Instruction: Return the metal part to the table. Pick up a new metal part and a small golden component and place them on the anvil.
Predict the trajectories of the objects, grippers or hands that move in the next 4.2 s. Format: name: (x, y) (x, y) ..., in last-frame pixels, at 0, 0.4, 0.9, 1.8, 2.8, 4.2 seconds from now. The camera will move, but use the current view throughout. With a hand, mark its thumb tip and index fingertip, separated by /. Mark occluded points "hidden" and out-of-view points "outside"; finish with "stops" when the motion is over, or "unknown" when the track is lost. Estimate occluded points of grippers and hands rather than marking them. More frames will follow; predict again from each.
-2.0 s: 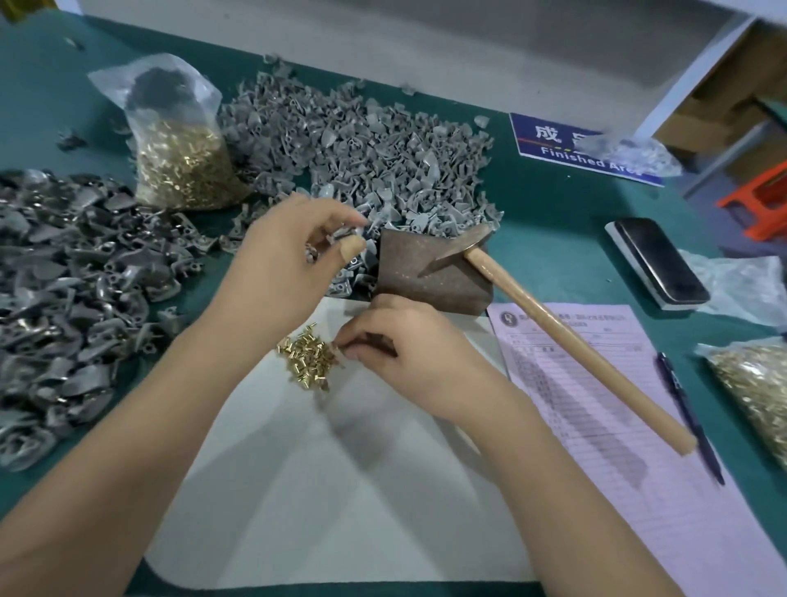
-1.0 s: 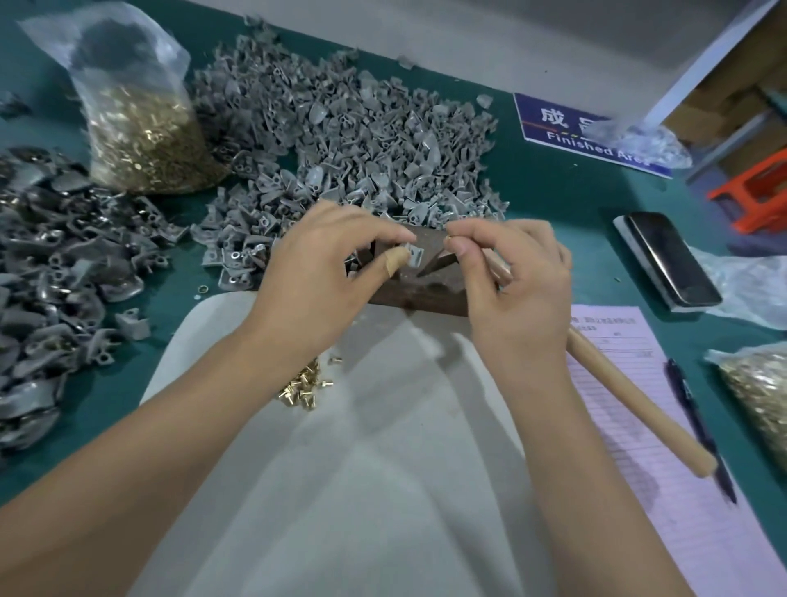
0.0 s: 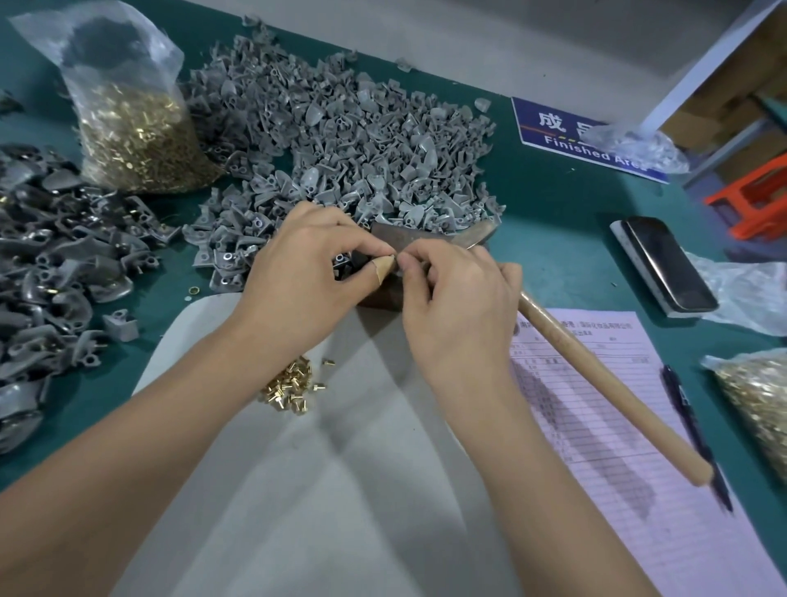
wooden-handled hammer: (566, 343) (566, 343) (566, 343) (566, 343) (585, 317) (569, 344)
left hand: (390, 256)/(390, 250) (392, 259)/(392, 252) (386, 260)/(391, 249) (391, 258)/(393, 252) (403, 263)/(396, 262) (374, 248)/(371, 246)
right hand: (408, 245)/(401, 261) (410, 252)/(405, 275) (407, 245)/(406, 270) (485, 270)/(501, 261) (522, 227)/(514, 211) (429, 283)/(418, 276)

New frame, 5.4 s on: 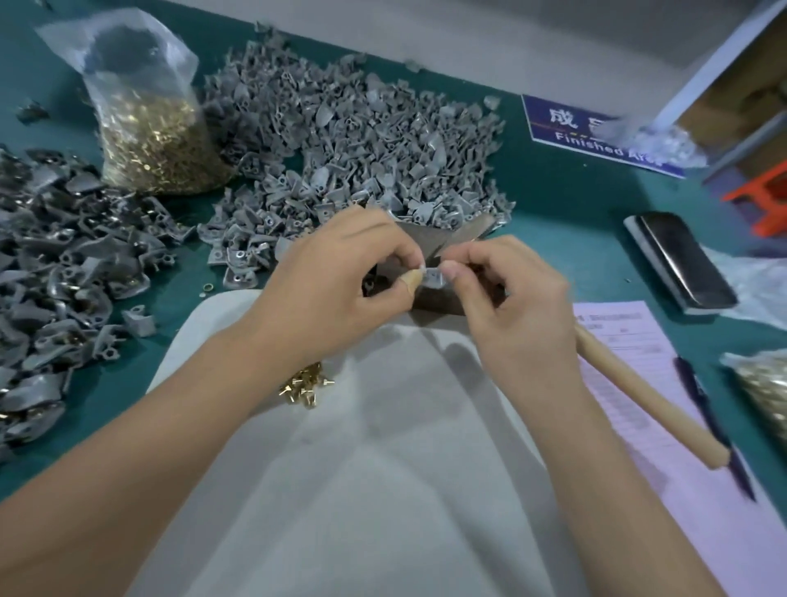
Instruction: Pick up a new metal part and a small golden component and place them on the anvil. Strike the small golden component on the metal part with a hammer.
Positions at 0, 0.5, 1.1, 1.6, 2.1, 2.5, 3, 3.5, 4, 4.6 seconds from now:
wooden-handled hammer: (583, 341) (583, 341) (583, 341) (583, 341) (583, 341) (583, 341) (583, 341) (583, 341) (583, 341) (599, 289)
right hand: (450, 263)/(446, 265) (431, 271)/(428, 271) (429, 272)/(433, 275) (435, 274)/(432, 279) (435, 272)/(432, 293) (441, 274)/(439, 292) (441, 272)/(442, 296) (437, 277)/(437, 290) (470, 253)/(462, 246) (577, 230)/(555, 239)

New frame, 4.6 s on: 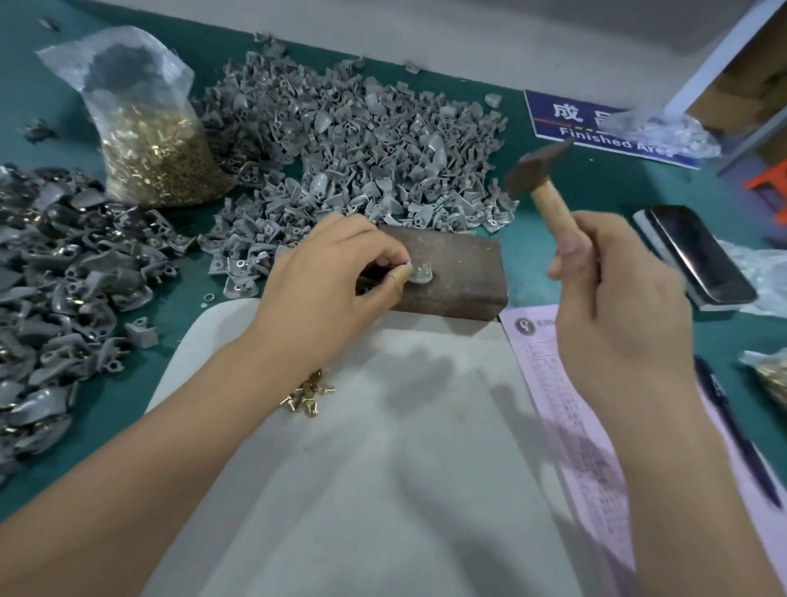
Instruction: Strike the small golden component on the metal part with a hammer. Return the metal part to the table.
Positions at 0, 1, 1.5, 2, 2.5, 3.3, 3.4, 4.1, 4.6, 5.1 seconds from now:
wooden-handled hammer: (603, 289) (586, 352) (574, 346) (600, 364) (592, 363) stops
small grey metal part: (419, 275) (421, 272) (420, 275) (420, 272) (405, 254) outside outside hidden hidden hidden
small golden rivet: (421, 271) (421, 269) (420, 271) (420, 268) (405, 251) hidden hidden hidden hidden hidden
left hand: (402, 266)/(402, 269) (409, 266)/(409, 261) (409, 265)/(409, 262) (404, 265)/(405, 264) (386, 254)/(390, 257) outside outside (232, 377)/(250, 353) (245, 374)/(268, 348) (243, 374)/(274, 343)
right hand: (579, 229)/(557, 238) (511, 248)/(508, 235) (495, 258)/(485, 235) (513, 282)/(502, 236) (484, 257)/(479, 236) outside outside (306, 379)/(312, 354) (343, 358)/(322, 343) (298, 334)/(292, 332)

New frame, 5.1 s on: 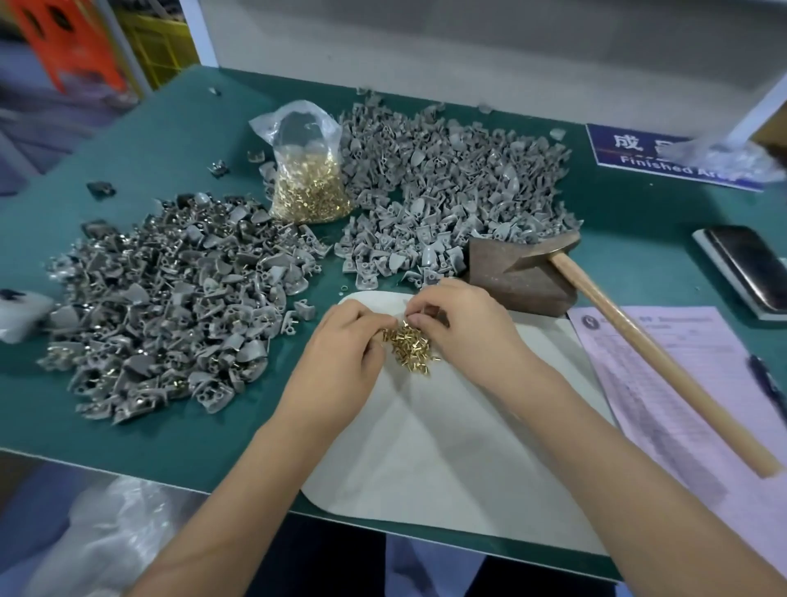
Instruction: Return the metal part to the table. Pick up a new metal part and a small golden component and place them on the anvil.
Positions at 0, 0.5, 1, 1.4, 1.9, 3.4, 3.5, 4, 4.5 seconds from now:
small grey metal part: hidden (433, 285) (450, 286) (491, 240) (518, 245) (495, 268) (496, 268) (497, 268) (503, 270)
small golden rivet: hidden (483, 281) (520, 267) (544, 246) (536, 250) (498, 263) (498, 262) (500, 264) (503, 267)
left hand: (370, 342)/(392, 322) (423, 295)/(437, 273) (449, 285)/(451, 278) (488, 245)/(482, 239) (514, 250)/(523, 229) (489, 269)/(490, 264) (490, 268)/(490, 264) stops
right hand: (411, 315)/(406, 313) (484, 281)/(491, 281) (523, 273)/(513, 257) (545, 247)/(548, 230) (540, 250)/(560, 224) (504, 267)/(510, 224) (504, 267)/(516, 222) (505, 268)/(519, 237) (566, 244)/(572, 241)

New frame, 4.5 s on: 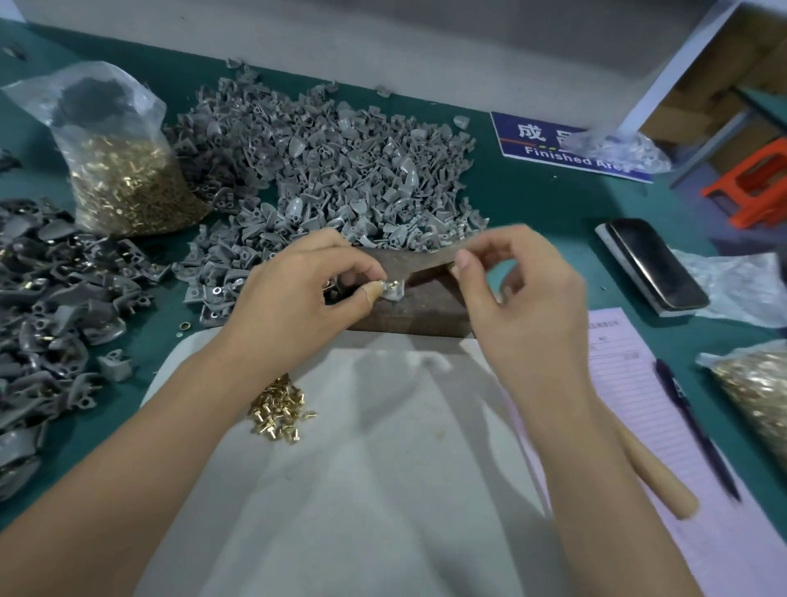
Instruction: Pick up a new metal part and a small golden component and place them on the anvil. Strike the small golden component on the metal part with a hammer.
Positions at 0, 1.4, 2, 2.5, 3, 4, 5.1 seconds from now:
wooden-handled hammer: (566, 369) (554, 357) (552, 354) (569, 350) (558, 351) stops
small grey metal part: (392, 291) (396, 292) (396, 292) (394, 287) (379, 238) hidden hidden
left hand: (380, 285)/(383, 280) (380, 285)/(387, 286) (387, 284)/(389, 282) (383, 281)/(384, 280) (357, 240)/(360, 234) outside (272, 351)/(286, 332)
right hand: (462, 257)/(469, 253) (458, 277)/(444, 264) (459, 270)/(448, 245) (483, 293)/(481, 266) (410, 262)/(418, 226) outside (309, 412)/(315, 407)

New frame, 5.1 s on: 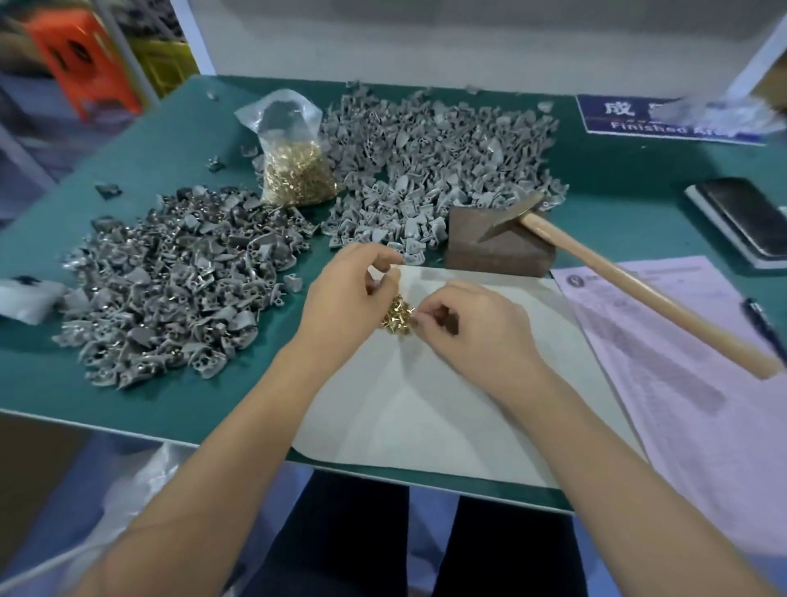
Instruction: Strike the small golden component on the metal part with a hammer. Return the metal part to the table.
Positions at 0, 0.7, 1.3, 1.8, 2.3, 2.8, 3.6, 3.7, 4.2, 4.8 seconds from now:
small grey metal part: hidden (418, 213) (475, 235) stops
small golden rivet: hidden hidden (506, 254) (469, 223) stops
left hand: (392, 273)/(402, 260) (425, 213)/(437, 208) (464, 228)/(468, 224) stops
right hand: (418, 316)/(422, 315) (432, 315)/(436, 311) (514, 256)/(505, 247) (471, 215)/(477, 221) (475, 224)/(470, 229) (478, 225)/(480, 232) (477, 225)/(487, 198) (477, 224)/(488, 199) (482, 228)/(478, 201) (480, 225)/(478, 201)

